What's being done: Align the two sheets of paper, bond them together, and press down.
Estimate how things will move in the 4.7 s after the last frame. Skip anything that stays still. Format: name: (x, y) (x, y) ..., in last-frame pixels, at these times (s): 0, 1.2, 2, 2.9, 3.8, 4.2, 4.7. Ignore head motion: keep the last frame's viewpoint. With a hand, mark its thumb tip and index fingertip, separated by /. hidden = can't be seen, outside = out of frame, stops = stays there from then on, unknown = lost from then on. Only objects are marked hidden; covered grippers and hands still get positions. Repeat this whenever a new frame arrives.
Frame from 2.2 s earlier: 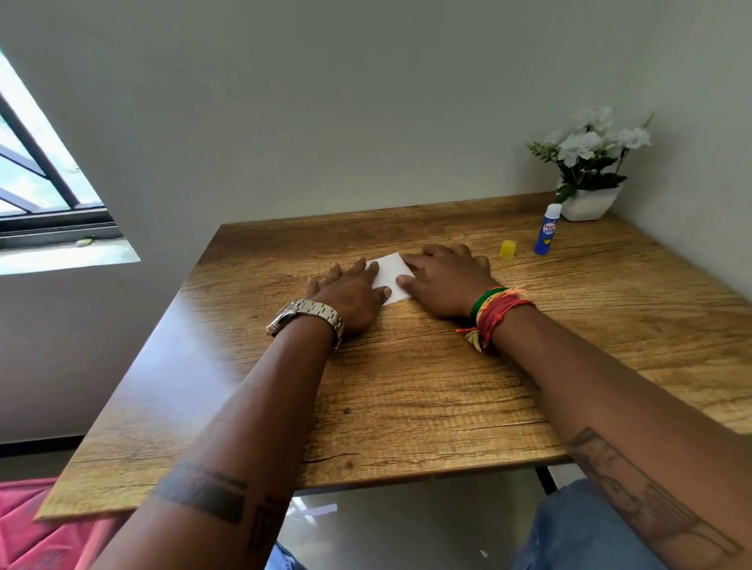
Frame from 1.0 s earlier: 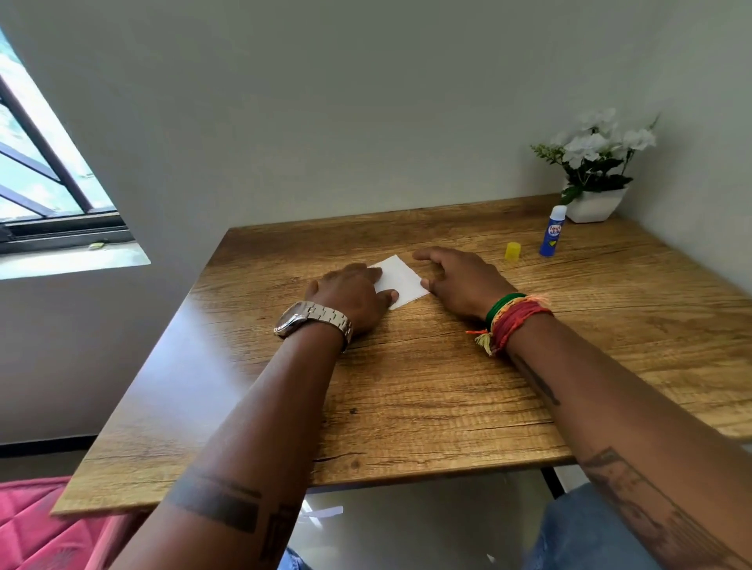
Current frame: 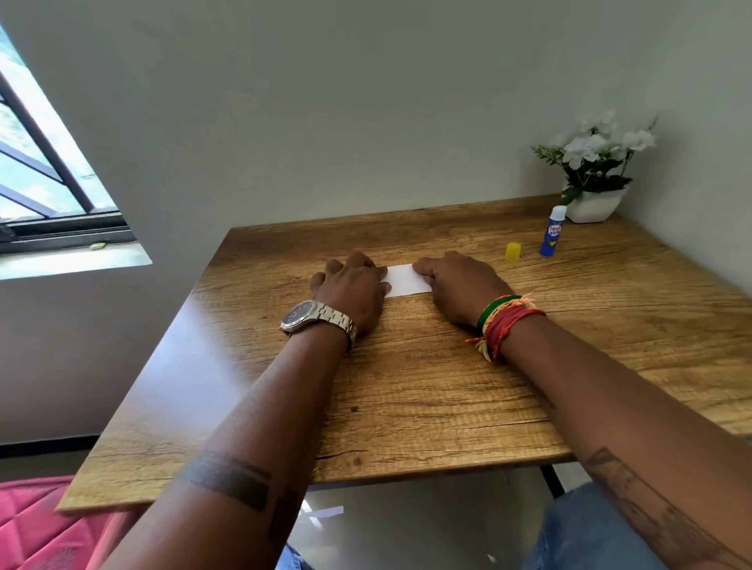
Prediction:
left hand: (387, 282)/(386, 266) (385, 281)/(381, 264) (396, 297)/(399, 265) (400, 290)/(398, 265) (391, 290)/(395, 260) (394, 296)/(394, 267) (395, 295)/(394, 267)
right hand: (434, 279)/(416, 263) (407, 288)/(428, 253) (422, 289)/(435, 255) (420, 274)/(438, 249) (424, 274)/(437, 249) (411, 270)/(448, 235) (437, 259)/(445, 222)

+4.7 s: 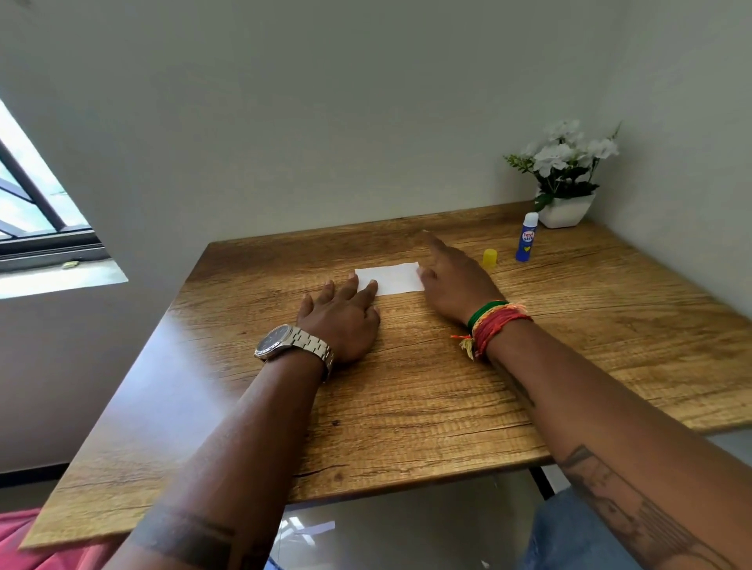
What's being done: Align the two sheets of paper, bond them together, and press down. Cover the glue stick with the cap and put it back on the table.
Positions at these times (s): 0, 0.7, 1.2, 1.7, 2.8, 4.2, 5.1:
white folded-size paper sheets: (389, 280) (389, 280) (388, 279) (388, 276) (375, 272) stops
blue glue stick: (526, 237) (526, 237) (526, 237) (526, 237) (526, 237) (526, 237) (504, 216)
left hand: (375, 305)/(374, 277) (376, 305)/(374, 277) (379, 306)/(375, 277) (381, 302)/(371, 276) (434, 249)/(435, 254) (470, 247)/(474, 241) (500, 238)/(489, 223)
right hand: (416, 268)/(422, 231) (406, 277)/(428, 246) (410, 285)/(423, 263) (409, 288)/(423, 269) (441, 251)/(435, 248) (490, 256)/(495, 240) (502, 216)/(495, 219)

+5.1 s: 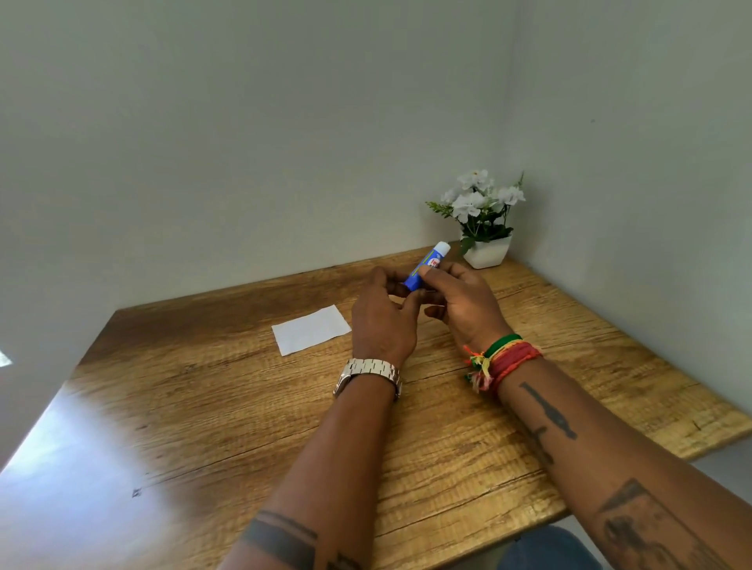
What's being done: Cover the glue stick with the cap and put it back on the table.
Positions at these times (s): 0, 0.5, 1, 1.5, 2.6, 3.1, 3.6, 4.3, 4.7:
blue glue stick: (427, 267) (431, 271) (425, 272) (426, 272) (384, 272) (381, 299) (382, 302) (389, 294) (387, 287)
yellow glue stick cap: (411, 315) (411, 315) (411, 315) (411, 315) (411, 315) (416, 282) (407, 287) (389, 274) (385, 266)
left hand: (423, 290)/(410, 277) (415, 290)/(419, 287) (423, 294)/(418, 294) (424, 292)/(426, 294) (383, 286)/(384, 274) (370, 308)/(376, 297) (373, 311)/(376, 300) (385, 306)/(387, 311) (383, 301)/(385, 294)
right hand: (422, 269)/(417, 272) (423, 273)/(419, 272) (422, 276)/(416, 273) (426, 274)/(414, 272) (417, 281)/(409, 274) (425, 284)/(422, 273) (415, 286)/(408, 275) (376, 328)/(394, 258) (377, 322)/(396, 245)

